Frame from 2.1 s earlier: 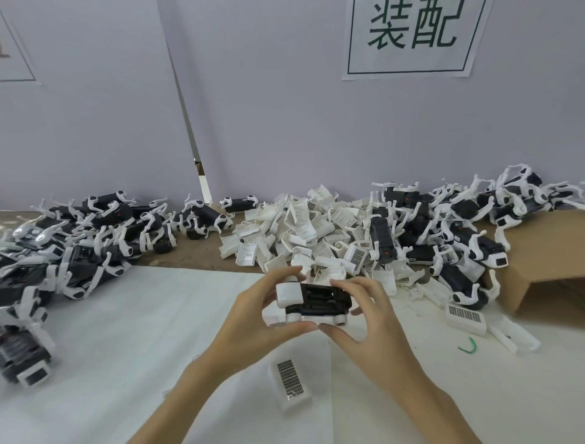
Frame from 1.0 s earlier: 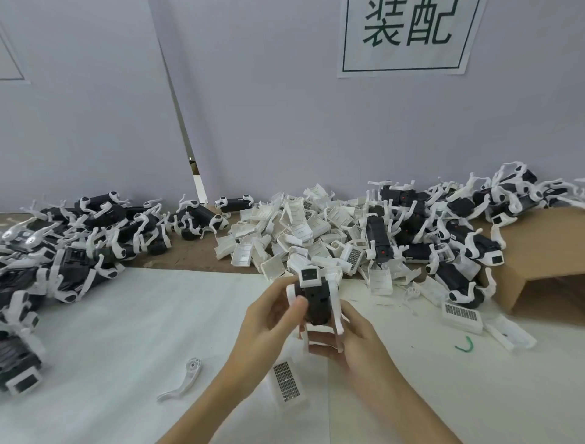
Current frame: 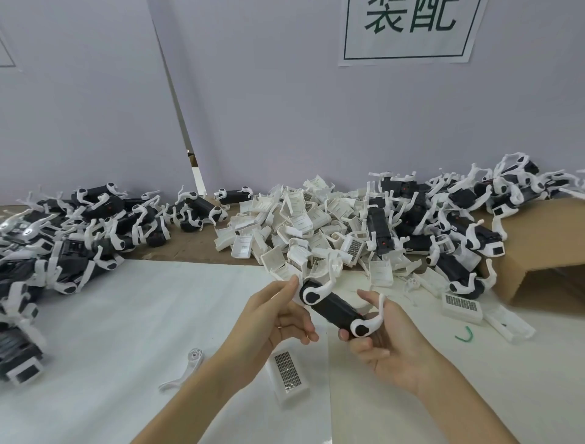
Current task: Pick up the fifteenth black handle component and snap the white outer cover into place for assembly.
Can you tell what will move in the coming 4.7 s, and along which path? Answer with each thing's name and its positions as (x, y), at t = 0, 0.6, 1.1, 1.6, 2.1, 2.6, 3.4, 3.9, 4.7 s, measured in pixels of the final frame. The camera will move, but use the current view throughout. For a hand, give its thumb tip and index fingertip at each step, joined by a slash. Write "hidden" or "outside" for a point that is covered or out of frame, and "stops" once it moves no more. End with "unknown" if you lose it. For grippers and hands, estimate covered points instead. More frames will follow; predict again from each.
black toy body with white legs: (335, 308) (314, 291) (278, 279) (251, 272) (306, 315) (307, 315) (313, 309) (314, 309) (311, 298)
white cover with grid pattern: (287, 373) (287, 373) (287, 373) (337, 308) (313, 301) (315, 305) (316, 297) (317, 298) (315, 307)
left hand: (300, 275)/(302, 296) (294, 272)/(299, 264) (259, 258)/(258, 265) (228, 257)/(231, 261) (294, 289)/(297, 274) (293, 286)/(295, 271) (313, 309)/(308, 288) (313, 308)/(310, 289) (302, 298)/(300, 275)
right hand: (351, 293)/(330, 315) (321, 332)/(320, 280) (310, 322)/(323, 280) (338, 302)/(332, 289) (316, 301)/(316, 290) (315, 308)/(314, 288) (306, 323)/(318, 292) (307, 323)/(327, 301) (319, 307)/(319, 291)

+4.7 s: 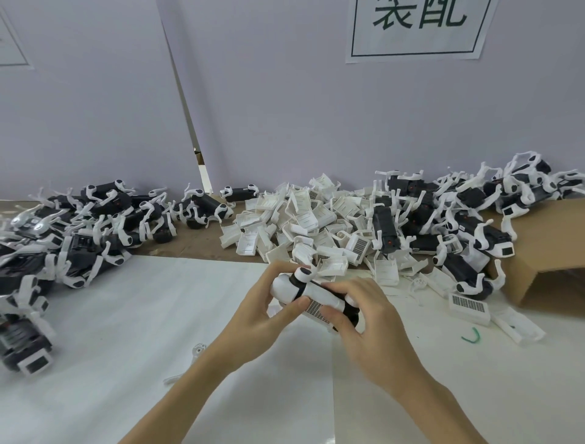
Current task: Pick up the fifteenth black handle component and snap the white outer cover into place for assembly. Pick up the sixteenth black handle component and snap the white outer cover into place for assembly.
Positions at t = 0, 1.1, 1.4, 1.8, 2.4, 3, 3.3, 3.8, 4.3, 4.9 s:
black toy body with white legs: (315, 296) (323, 290) (328, 299) (381, 180) (339, 209) stops
white cover with grid pattern: (319, 305) (334, 286) (339, 299) hidden hidden hidden hidden hidden hidden hidden
black toy body with white legs: (207, 204) (207, 204) (207, 204) (207, 204) (207, 204) (234, 183) (301, 202) (345, 291) (332, 278) (333, 279)
left hand: (307, 296)/(305, 272) (336, 306)/(308, 270) (299, 265)/(302, 288) (268, 266)/(283, 282) (252, 227)/(248, 222) (244, 202)/(239, 199) (298, 241)/(293, 231) (310, 277)/(313, 283) (313, 278)/(319, 282) (298, 291)/(307, 258)
right hand: (324, 305)/(323, 288) (318, 315)/(313, 274) (329, 322)/(317, 295) (399, 180)/(364, 199) (356, 264)/(331, 269) (357, 263)/(331, 267) (352, 262)/(328, 263) (357, 280)/(340, 299) (363, 275)/(354, 317) (348, 311)/(356, 260)

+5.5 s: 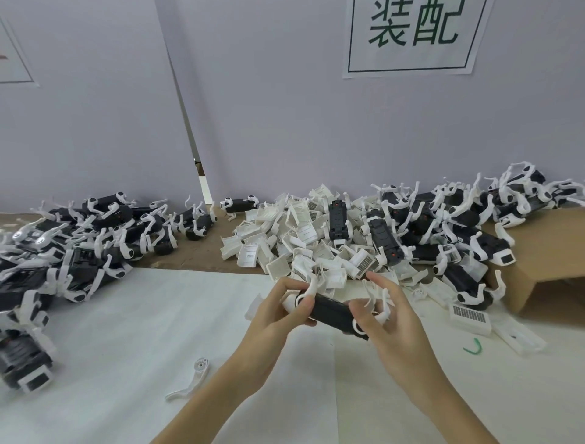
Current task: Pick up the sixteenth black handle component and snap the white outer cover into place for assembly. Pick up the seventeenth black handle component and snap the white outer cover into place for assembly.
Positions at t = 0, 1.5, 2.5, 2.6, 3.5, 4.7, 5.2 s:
black toy body with white legs: (333, 313) (336, 331) (327, 304) (331, 303) (394, 188) stops
black toy body with white legs: hidden hidden hidden hidden hidden (128, 249) (264, 266)
left hand: (317, 294)/(316, 296) (332, 313)/(338, 295) (318, 323)/(307, 282) (320, 310)/(311, 296) (272, 281)/(294, 297) (154, 262)/(147, 256) (259, 281)/(258, 266)
right hand: (347, 297)/(364, 273) (342, 344)/(330, 301) (351, 318)/(352, 283) (360, 306)/(343, 298) (410, 190)/(382, 217) (329, 273)/(307, 273) (344, 286)/(329, 287)

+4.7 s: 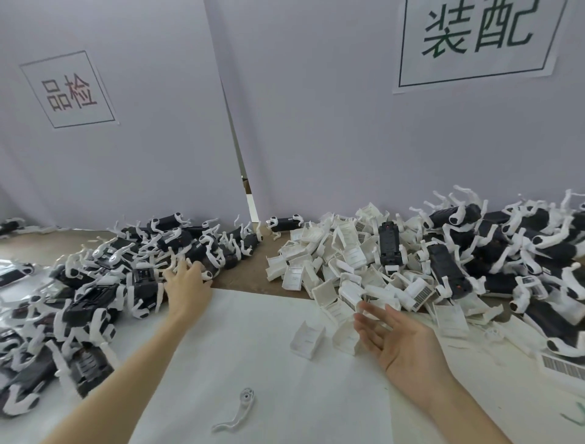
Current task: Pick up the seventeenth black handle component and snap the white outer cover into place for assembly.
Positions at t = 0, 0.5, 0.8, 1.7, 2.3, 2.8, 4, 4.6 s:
black toy body with white legs: (183, 268) (311, 295) (335, 318) (377, 344) (382, 336) (385, 341) (392, 341) (380, 338)
left hand: (205, 282)/(199, 275) (305, 310)/(305, 294) (327, 340)/(330, 321) (363, 324)/(355, 308) (367, 342)/(364, 313) (330, 377)/(366, 324) (361, 329)/(348, 302) (363, 339)/(349, 297)
right hand: (383, 306)/(357, 304) (400, 322)/(383, 322) (410, 341)/(392, 337) (406, 336)/(402, 315) (411, 338)/(403, 311) (421, 336)/(400, 338) (397, 371)/(385, 329) (402, 360)/(394, 322)

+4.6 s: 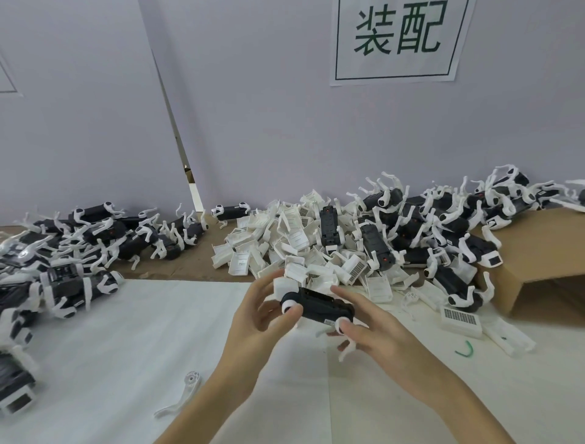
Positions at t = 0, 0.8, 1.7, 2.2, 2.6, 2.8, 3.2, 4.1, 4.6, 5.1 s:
black toy body with white legs: (316, 306) (328, 332) (311, 299) (321, 308) (317, 306) (301, 313) (300, 320) (311, 330) (316, 333) (313, 340)
white cover with grid pattern: (379, 288) (379, 288) (379, 288) (379, 288) (379, 288) (379, 288) (379, 287) (375, 313) (352, 313) (320, 327)
left hand: (301, 307)/(289, 272) (335, 327)/(339, 311) (304, 321)/(280, 278) (298, 296)/(311, 301) (276, 292)/(301, 297) (302, 301)/(281, 289) (301, 302)/(284, 304) (314, 317)/(295, 308) (295, 303)/(300, 314) (301, 312)/(304, 316)
right hand: (335, 322)/(329, 291) (319, 341)/(307, 309) (342, 316)/(336, 276) (353, 306)/(328, 301) (352, 302)/(332, 297) (338, 305)/(326, 294) (372, 304)/(367, 286) (348, 291)/(358, 307) (339, 301)/(333, 293) (313, 355)/(308, 306)

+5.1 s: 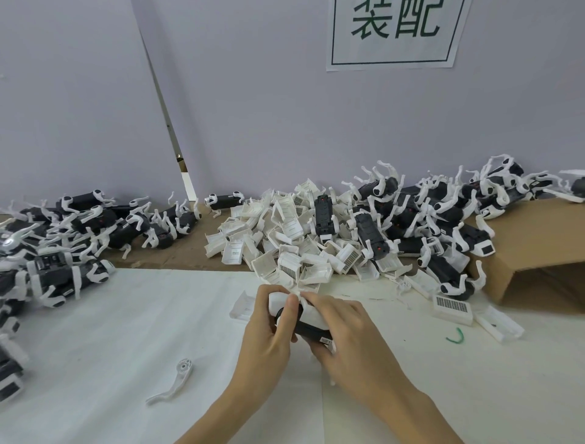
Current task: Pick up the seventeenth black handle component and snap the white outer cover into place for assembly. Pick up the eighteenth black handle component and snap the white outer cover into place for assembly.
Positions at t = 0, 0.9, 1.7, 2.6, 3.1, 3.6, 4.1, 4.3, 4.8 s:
black toy body with white legs: (306, 328) (311, 310) (307, 315) (319, 305) (315, 309) (309, 309) (337, 260) (415, 162) (432, 183)
white cover with grid pattern: (313, 315) (317, 299) (313, 319) (336, 313) (320, 302) (312, 299) (346, 251) hidden hidden
left hand: (294, 299)/(297, 304) (301, 295)/(292, 275) (303, 304)/(293, 276) (336, 322)/(319, 283) (289, 280)/(300, 276) (294, 291)/(294, 289) (287, 294)/(286, 263) (294, 301)/(302, 288) (301, 303)/(314, 313)
right hand: (306, 342)/(301, 294) (321, 324)/(327, 292) (320, 309)/(310, 300) (323, 319)/(315, 281) (313, 320)/(314, 279) (317, 312)/(310, 282) (355, 266)/(346, 253) (440, 165)/(405, 180) (371, 185)/(389, 171)

